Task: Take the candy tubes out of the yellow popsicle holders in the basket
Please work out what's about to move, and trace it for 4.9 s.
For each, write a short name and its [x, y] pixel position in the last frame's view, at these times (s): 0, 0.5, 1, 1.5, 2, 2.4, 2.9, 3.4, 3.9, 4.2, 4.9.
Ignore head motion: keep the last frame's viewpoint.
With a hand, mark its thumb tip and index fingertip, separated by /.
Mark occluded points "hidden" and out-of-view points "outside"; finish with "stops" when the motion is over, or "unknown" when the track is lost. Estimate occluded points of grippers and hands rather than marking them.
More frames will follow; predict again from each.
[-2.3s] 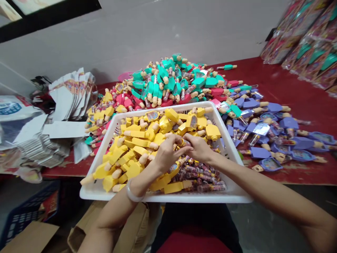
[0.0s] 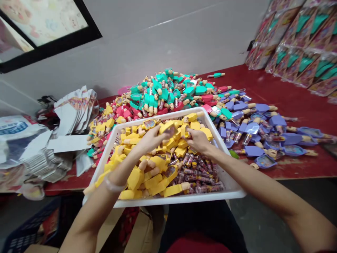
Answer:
yellow popsicle holder: [168, 130] [174, 151] [178, 160] [181, 157] [181, 160] hidden hidden hidden hidden hidden hidden
yellow popsicle holder: hidden hidden hidden hidden hidden hidden [159, 136] [160, 143] [158, 143] stops
clear candy tube: [190, 137] [189, 146] [193, 153] [199, 154] [199, 158] hidden hidden hidden hidden hidden hidden
clear candy tube: hidden hidden hidden hidden hidden hidden [198, 160] [178, 151] [169, 147] [168, 149] [171, 150]
left hand: [170, 132]/[170, 132] [178, 155]/[175, 156] [181, 160]/[176, 169] [183, 167]/[183, 164] [172, 162]/[181, 154] [144, 138]/[143, 125] [148, 131]/[153, 133] [149, 131]/[150, 132] [147, 132]/[149, 134] [148, 134]/[148, 135] [143, 134]/[147, 137]
right hand: [183, 137]/[185, 137] [183, 146]/[186, 148] [190, 150]/[193, 154] [198, 155]/[199, 155] [195, 164]/[198, 160] [200, 146]/[200, 135] [199, 164]/[203, 163] [180, 156]/[181, 149] [172, 151]/[164, 143] [172, 154]/[165, 146] [167, 155]/[169, 150]

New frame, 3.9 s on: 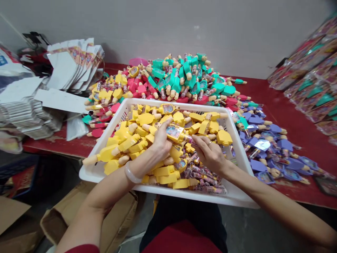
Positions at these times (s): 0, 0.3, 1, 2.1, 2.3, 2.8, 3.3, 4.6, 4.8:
yellow popsicle holder: [174, 131] [173, 134] [177, 133] [182, 130] [182, 135] [167, 122] [169, 67] stops
clear candy tube: [193, 141] [191, 142] [196, 144] [200, 137] [204, 142] [188, 132] hidden hidden hidden
clear candy tube: hidden hidden hidden hidden hidden hidden [193, 159] [223, 161] [221, 160]
left hand: [171, 116]/[171, 120] [172, 119]/[170, 121] [172, 118]/[171, 123] [187, 121]/[184, 120] [194, 127]/[191, 125] [174, 115]/[163, 121] [167, 136]/[163, 126] [199, 168]/[195, 157] [200, 161]/[195, 160]
right hand: [195, 146]/[189, 135] [194, 148]/[189, 138] [192, 148]/[191, 143] [195, 137]/[197, 138] [192, 148]/[197, 149] [197, 157]/[197, 150] [197, 162]/[197, 160] [254, 142]/[242, 148] [268, 136]/[246, 150]

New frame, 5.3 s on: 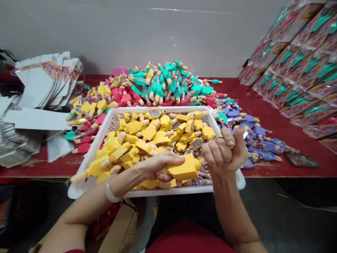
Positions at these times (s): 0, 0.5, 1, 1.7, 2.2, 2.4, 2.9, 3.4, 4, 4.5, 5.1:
yellow popsicle holder: [183, 167] [188, 180] [186, 189] [190, 179] [136, 119] [112, 66] [121, 83] stops
yellow popsicle holder: hidden hidden hidden hidden hidden hidden [163, 154] [174, 126] [180, 130] [178, 135] [191, 138]
clear candy tube: [206, 160] [230, 174] [238, 181] [244, 180] [167, 109] [131, 54] hidden hidden hidden hidden hidden
clear candy tube: hidden hidden hidden hidden hidden hidden hidden [185, 142] [186, 139] [187, 136] [196, 136]
left hand: [187, 160]/[186, 174] [207, 184]/[200, 177] [203, 181]/[207, 193] [226, 201]/[214, 192] [152, 133]/[143, 119] [154, 78]/[128, 45] [159, 154]/[161, 149] [173, 112]/[170, 115] [175, 114]/[175, 120] [180, 117]/[177, 121] [200, 135]/[196, 136]
right hand: [240, 126]/[228, 145] [241, 136]/[239, 152] [243, 142]/[239, 157] [245, 144]/[242, 153] [206, 176]/[203, 174] [206, 172]/[202, 171] unknown

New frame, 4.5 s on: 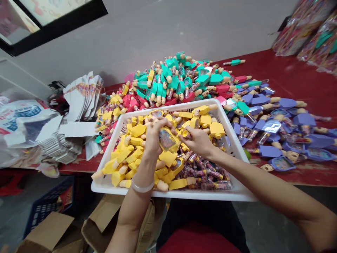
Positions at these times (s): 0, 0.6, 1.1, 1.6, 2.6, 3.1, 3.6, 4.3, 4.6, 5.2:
yellow popsicle holder: [168, 139] [185, 141] [185, 140] [186, 141] [170, 138] [175, 139] [175, 139] [175, 141] [185, 142] [185, 194]
clear candy tube: [184, 138] [196, 137] [196, 136] [197, 136] [186, 143] [190, 145] [190, 145] [192, 147] [208, 140] [209, 191]
left hand: [168, 120]/[167, 124] [196, 137]/[191, 138] [195, 136]/[192, 135] [196, 135]/[192, 134] [160, 121]/[165, 128] [167, 122]/[170, 129] [167, 123]/[169, 129] [170, 124]/[175, 131] [172, 133]/[181, 129] [200, 212]/[190, 197]
right hand: [181, 137]/[185, 138] [187, 135]/[190, 136] [189, 134]/[191, 135] [189, 133]/[190, 134] [181, 143]/[183, 139] [191, 144]/[188, 143] [183, 146]/[185, 142] [178, 156]/[187, 154] [196, 140]/[197, 140] [205, 179]/[205, 182]

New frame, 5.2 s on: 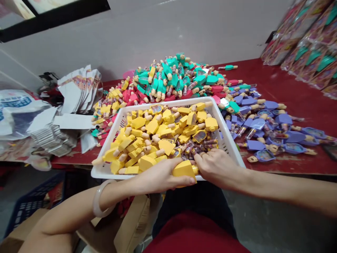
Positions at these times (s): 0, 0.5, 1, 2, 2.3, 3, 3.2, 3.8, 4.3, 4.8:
yellow popsicle holder: [184, 171] [187, 172] [180, 162] [140, 93] stops
yellow popsicle holder: hidden hidden hidden hidden hidden hidden [165, 130] [180, 138] [184, 142] [182, 146]
clear candy tube: [204, 169] [204, 171] [196, 158] [141, 83] stops
clear candy tube: hidden hidden hidden hidden hidden hidden [194, 147] [199, 136] [200, 142] [198, 145]
left hand: [196, 182]/[188, 175] [192, 183]/[183, 169] [188, 172]/[183, 163] [168, 119]/[163, 115] [173, 179]/[173, 171] [159, 166]/[164, 159] [164, 135]/[162, 130] [182, 137]/[179, 135] [184, 147]/[181, 144] [186, 144]/[181, 150]
right hand: [200, 162]/[200, 165] [198, 171]/[199, 171] [192, 160]/[191, 157] [199, 154]/[203, 155] [193, 155]/[198, 153] [197, 154]/[201, 153] [196, 154]/[197, 151] [195, 139]/[193, 136] [194, 143]/[194, 143] [195, 144]/[194, 146]

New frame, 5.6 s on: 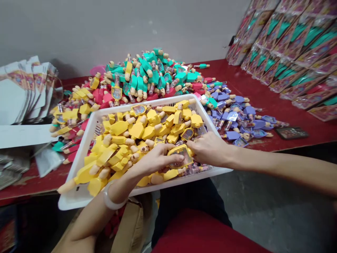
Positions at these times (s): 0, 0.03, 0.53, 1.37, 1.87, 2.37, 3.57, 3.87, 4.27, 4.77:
yellow popsicle holder: [180, 156] [181, 157] [179, 168] [186, 177] [183, 187] hidden hidden hidden hidden hidden
yellow popsicle holder: hidden hidden hidden hidden hidden hidden [175, 189] [181, 210] [186, 213] [187, 199]
clear candy tube: [198, 150] [199, 151] [198, 163] [203, 173] [202, 181] hidden hidden hidden hidden hidden
clear candy tube: hidden hidden hidden hidden hidden [181, 153] [197, 189] [205, 205] [210, 213] [207, 196]
left hand: [186, 157]/[181, 160] [186, 158]/[182, 161] [186, 176]/[181, 172] [190, 188]/[185, 174] [163, 192]/[173, 174] unknown
right hand: [194, 150]/[192, 149] [195, 151]/[193, 149] [194, 162]/[195, 161] [199, 176]/[197, 173] [199, 189]/[199, 182] [186, 154]/[185, 156] [195, 197]/[191, 185] [201, 211]/[196, 202] [207, 220]/[206, 213] [200, 209]/[203, 208]

